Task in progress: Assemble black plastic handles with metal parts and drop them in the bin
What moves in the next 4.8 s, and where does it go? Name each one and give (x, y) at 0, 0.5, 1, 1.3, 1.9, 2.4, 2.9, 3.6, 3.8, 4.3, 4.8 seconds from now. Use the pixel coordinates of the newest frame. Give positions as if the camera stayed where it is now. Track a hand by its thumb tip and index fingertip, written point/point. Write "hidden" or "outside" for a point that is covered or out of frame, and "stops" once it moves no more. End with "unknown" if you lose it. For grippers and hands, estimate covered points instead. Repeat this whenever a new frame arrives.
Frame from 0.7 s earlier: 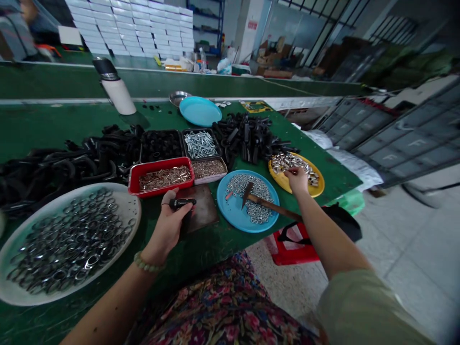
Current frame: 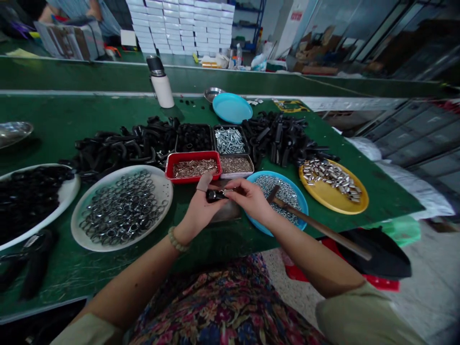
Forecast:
hammer with wooden handle: (308, 219) (308, 219) (308, 219) (308, 219) (308, 219) (308, 219) (308, 219) (308, 219) (308, 219) (275, 199) (232, 192)
black hand gripper handle assembly: (214, 196) (228, 204) (212, 203) (210, 220) (214, 226) (205, 199) (212, 202) (215, 204) (216, 205) (218, 207) (218, 201)
shiny metal sleeve: (224, 191) (223, 184) (207, 180) (213, 191) (222, 201) (220, 193) (225, 202) stops
curved black plastic handle: hidden hidden (269, 166) (243, 198) (246, 237) (219, 209) (204, 193) (207, 194) hidden hidden hidden
left hand: (229, 198)/(215, 172) (227, 193)/(229, 188) (211, 184)/(211, 184) (216, 198)/(218, 196) (225, 211)/(224, 210) (206, 206)/(210, 195) (202, 166)/(207, 162) (209, 175)/(212, 169) (212, 194)/(217, 187) (217, 197)/(223, 194) (211, 209)/(216, 196)
right hand: (225, 194)/(226, 190) (244, 161)/(246, 158) (260, 152)/(264, 152) (252, 183)/(246, 184) (223, 193)/(226, 209) (211, 166)/(212, 169) (213, 164)/(210, 162) (228, 196)/(231, 199) (232, 199)/(232, 194) (282, 207)/(281, 201) (241, 200)/(237, 194)

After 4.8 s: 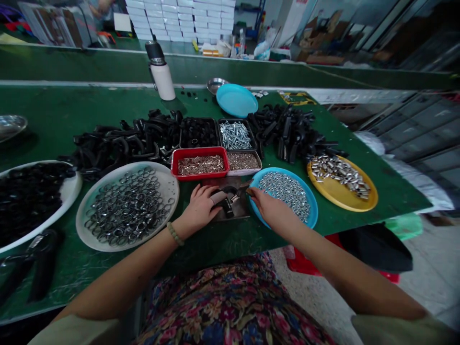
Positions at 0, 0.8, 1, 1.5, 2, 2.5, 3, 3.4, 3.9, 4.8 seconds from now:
hammer with wooden handle: (247, 192) (316, 217) stops
shiny metal sleeve: (235, 198) (240, 185) hidden hidden hidden hidden hidden hidden hidden hidden
left hand: (219, 207)/(224, 194) (226, 197)/(231, 196) (217, 205)/(219, 198) (219, 215)/(221, 203) (219, 215)/(222, 204) (230, 168)/(229, 168) (242, 153)/(242, 155) (223, 189)/(224, 190) (223, 200)/(223, 200) (223, 205)/(224, 202)
right hand: (252, 199)/(248, 192) (273, 196)/(266, 191) (261, 193)/(258, 191) (233, 187)/(235, 187) (218, 176)/(222, 178) (260, 182)/(261, 177) (246, 159)/(246, 160) (244, 169)/(243, 170) (232, 184)/(230, 186) (230, 190)/(227, 190)

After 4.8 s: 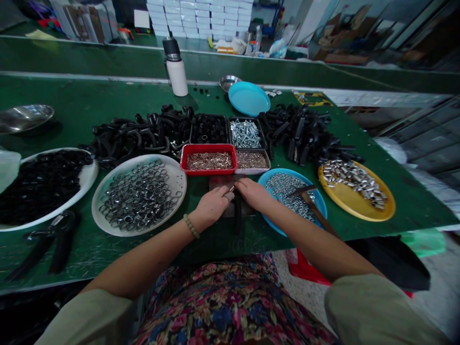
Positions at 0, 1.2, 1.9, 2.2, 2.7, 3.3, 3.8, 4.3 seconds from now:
hammer with wooden handle: (323, 221) (247, 183) (276, 192) (282, 193) (274, 195) (266, 197) (267, 199) (265, 202)
left hand: (229, 202)/(230, 200) (227, 208)/(230, 198) (248, 159)/(248, 161) (252, 155)/(250, 157) (234, 197)/(233, 196) (235, 198)/(231, 197) (234, 195)/(232, 195) (232, 204)/(236, 197)
right hand: (236, 188)/(232, 188) (256, 197)/(250, 181) (275, 202)/(272, 186) (278, 202)/(275, 188) (270, 203)/(266, 189) (264, 206)/(260, 192) (264, 209)/(261, 195) (263, 211)/(258, 196)

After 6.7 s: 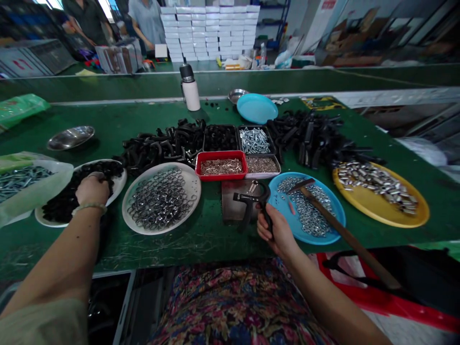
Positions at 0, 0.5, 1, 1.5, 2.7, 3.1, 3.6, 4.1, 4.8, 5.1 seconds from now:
black hand gripper handle assembly: (255, 203) (245, 201) (258, 190) (126, 216) (97, 235) stops
curved black plastic handle: (266, 214) (259, 209) (264, 196) (132, 224) hidden hidden hidden hidden hidden hidden
silver bolt: hidden hidden hidden hidden (258, 146) (252, 169) (245, 185) (239, 204) (234, 206) (268, 201)
small black plastic knob: hidden hidden hidden hidden hidden hidden (241, 180) (233, 207) (238, 217) (272, 213)
metal coil spring: hidden hidden hidden hidden hidden hidden hidden hidden (187, 181) (262, 198)
left hand: (108, 183)/(108, 178) (223, 197)/(221, 190) (227, 212)/(230, 204) (129, 211)/(129, 202) (213, 144)/(217, 143) (216, 143)/(220, 140) (247, 189)/(243, 174) (235, 208)/(237, 204) (198, 183)/(197, 185) (270, 208)/(265, 192)
right hand: (266, 205)/(259, 210) (260, 202)/(249, 207) (257, 205)/(257, 199) (248, 150)/(248, 152) (258, 145)/(264, 144) (256, 168)/(254, 166) (244, 187)/(240, 184) (240, 198)/(244, 196) (242, 221)/(234, 217) (275, 220)/(267, 207)

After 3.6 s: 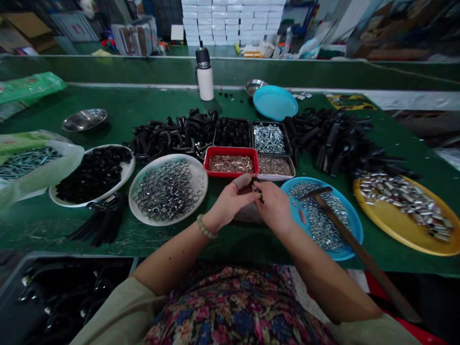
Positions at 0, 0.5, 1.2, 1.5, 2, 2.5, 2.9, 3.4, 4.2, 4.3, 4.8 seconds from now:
silver bolt: (255, 188) (246, 207) (242, 208) (279, 209) (328, 225) (292, 218) (290, 210) (269, 212) (263, 204) (261, 204) (269, 210)
small black plastic knob: (253, 182) (240, 209) (245, 221) (283, 222) (332, 238) (296, 229) (301, 219) (276, 219) (267, 215) (264, 217) (271, 221)
metal coil spring: hidden hidden (194, 175) (273, 204) hidden hidden hidden hidden hidden hidden hidden
small metal nut: hidden hidden hidden hidden (309, 205) (291, 212) (287, 206) hidden hidden hidden hidden
black plastic handle: hidden hidden hidden hidden hidden hidden hidden hidden (192, 146) (219, 173) (249, 213)
left hand: (258, 193)/(256, 176) (243, 211)/(245, 206) (205, 179)/(204, 180) (281, 216)/(277, 197) (308, 209)/(313, 205) (295, 214)/(293, 208) (280, 206)/(287, 209) (266, 188)/(276, 178) (199, 144)/(194, 134) (225, 171)/(219, 159) (264, 208)/(252, 196)
right hand: (254, 190)/(250, 186) (249, 200)/(253, 198) (249, 225)/(241, 220) (285, 229)/(278, 214) (337, 242)/(332, 231) (302, 235)/(293, 224) (305, 223)/(296, 212) (280, 219)/(275, 212) (271, 221)/(264, 212) (269, 224)/(257, 213) (275, 227)/(268, 217)

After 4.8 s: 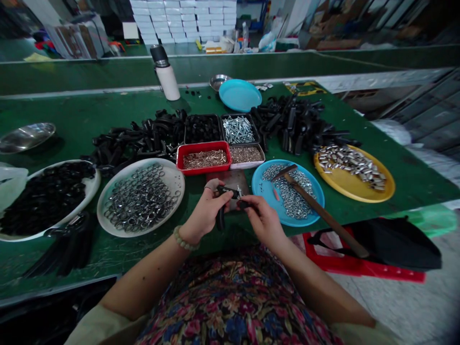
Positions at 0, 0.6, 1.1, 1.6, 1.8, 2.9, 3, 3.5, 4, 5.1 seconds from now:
hammer with wooden handle: (316, 207) (316, 207) (316, 207) (316, 207) (316, 207) (316, 207) (316, 207) (316, 207) (316, 207) (241, 178)
silver bolt: (239, 195) (236, 206) hidden hidden hidden hidden hidden hidden hidden hidden
small black plastic knob: (242, 204) (240, 214) (246, 221) (240, 210) (233, 210) hidden hidden hidden hidden hidden
black plastic handle: (222, 201) (221, 205) (232, 210) (226, 202) (221, 203) (225, 193) stops
left hand: (234, 193)/(223, 186) (238, 203)/(230, 194) (242, 227)/(238, 205) (234, 210)/(229, 192) (231, 212)/(226, 186) (225, 202)/(225, 179) (225, 202)/(223, 179) (226, 202)/(224, 181) (227, 202)/(224, 183) (227, 200)/(223, 179)
right hand: (247, 209)/(240, 201) (246, 221)/(236, 215) (247, 221)/(245, 207) (242, 211)/(240, 200) (231, 212)/(235, 200) (215, 155)/(214, 155) (215, 159)/(214, 155) (218, 154)/(216, 152) (231, 180)/(233, 182) (241, 186)/(237, 181)

